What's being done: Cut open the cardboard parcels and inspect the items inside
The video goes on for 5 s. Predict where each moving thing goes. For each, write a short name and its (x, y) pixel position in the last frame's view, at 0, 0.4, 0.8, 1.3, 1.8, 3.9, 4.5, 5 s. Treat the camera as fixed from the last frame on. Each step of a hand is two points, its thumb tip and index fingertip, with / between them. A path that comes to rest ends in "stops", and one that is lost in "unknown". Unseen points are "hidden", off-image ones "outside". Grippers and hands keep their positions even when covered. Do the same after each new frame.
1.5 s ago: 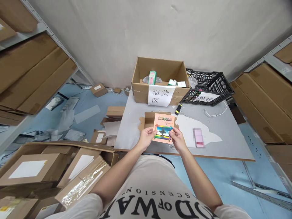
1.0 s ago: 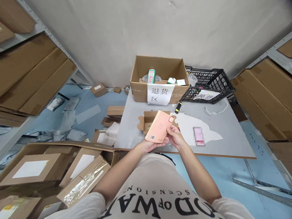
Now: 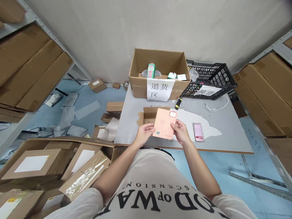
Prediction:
pink book with a tree picture: (165, 123) (165, 124) (163, 119) (166, 120) (165, 116) hidden hidden hidden
open cardboard mailer box: (150, 116) (150, 116) (150, 116) (150, 116) (150, 116) (152, 121) (106, 117) (106, 131)
left hand: (156, 129)/(156, 125) (160, 130)/(161, 127) (150, 122)/(157, 125) (158, 128)/(159, 126) (159, 124)/(159, 122) (141, 133)/(142, 129) (92, 131)/(92, 126) (79, 147)/(78, 141)
right hand: (172, 124)/(171, 122) (170, 123)/(164, 119) (170, 120)/(168, 117) (174, 122)/(170, 119) (173, 123)/(169, 120) (165, 131)/(161, 127) (117, 122)/(115, 114) (96, 127)/(94, 123)

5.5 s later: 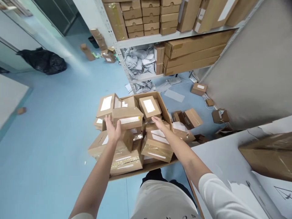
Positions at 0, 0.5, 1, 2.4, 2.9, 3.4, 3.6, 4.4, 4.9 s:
taped cardboard parcel with white labels: (127, 118) (129, 118) (160, 111) (232, 210) (231, 206) (231, 207) (230, 206) (233, 210) (226, 206)
right hand: (152, 118)/(151, 117) (141, 127)/(139, 118) (176, 130)/(179, 116) outside outside outside outside outside outside

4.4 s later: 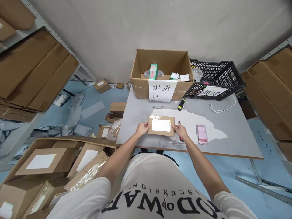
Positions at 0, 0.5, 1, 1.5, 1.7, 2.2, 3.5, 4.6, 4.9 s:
left hand: (151, 125)/(151, 123) (151, 127)/(150, 125) (151, 137)/(150, 130) (149, 128)/(150, 125) (149, 121)/(149, 122) (150, 123)/(150, 125) (148, 127)/(150, 126) (147, 125)/(147, 123) (148, 137)/(148, 130)
right hand: (172, 126)/(172, 128) (172, 127)/(172, 131) (171, 140)/(172, 130) (173, 131)/(171, 131) (174, 125)/(173, 128) (172, 126)/(172, 132) (172, 130)/(170, 129) (173, 126)/(171, 127) (170, 140)/(172, 131)

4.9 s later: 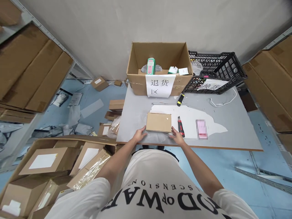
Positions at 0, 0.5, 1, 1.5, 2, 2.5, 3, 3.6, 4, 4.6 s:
red and black utility knife: (181, 127) (181, 127) (181, 127) (181, 127) (182, 124) (185, 117) (137, 126) (136, 124) (139, 125) (179, 124)
left hand: (148, 134)/(147, 126) (147, 125)/(149, 122) (149, 117)/(147, 124) (149, 120)/(147, 125) (150, 125)/(147, 118) (157, 138)/(158, 129) stops
right hand: (169, 136)/(171, 126) (171, 128)/(169, 125) (171, 119)/(171, 122) (170, 122)/(170, 124) (178, 129)/(182, 125) (185, 122)/(188, 115) (162, 124)/(155, 120) (161, 123)/(154, 121) (162, 123)/(155, 121) (191, 125)/(179, 122)

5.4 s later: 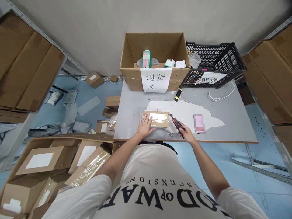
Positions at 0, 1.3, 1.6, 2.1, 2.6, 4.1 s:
red and black utility knife: (178, 126) (180, 134) (182, 134) (181, 123) (174, 120) (166, 101)
left hand: (155, 128)/(152, 117) (155, 127)/(152, 117) (155, 126)/(152, 116) (146, 120)/(143, 113) unknown
right hand: (179, 128)/(179, 121) (182, 137)/(179, 130) (185, 137)/(182, 130) (180, 129)/(182, 122) (174, 121)/(174, 119) (165, 103)/(166, 102)

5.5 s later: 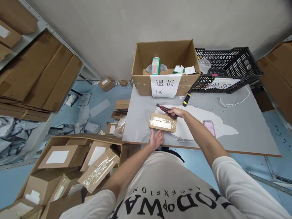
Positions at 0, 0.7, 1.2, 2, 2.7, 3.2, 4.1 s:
taped cardboard parcel with white labels: (163, 123) (163, 122) (164, 121) (166, 119) stops
red and black utility knife: (166, 111) (186, 117) (181, 125) (185, 128) (185, 127) (186, 130) (192, 134)
left hand: (150, 129)/(162, 128) (139, 120)/(146, 120) (144, 119)/(152, 118) (165, 128)/(160, 110) stops
right hand: (167, 112)/(165, 111) (185, 118)/(184, 115) (180, 127)/(180, 124) (185, 131)/(186, 124) (186, 130)/(185, 123) (187, 132)/(185, 125) (195, 139)/(195, 131)

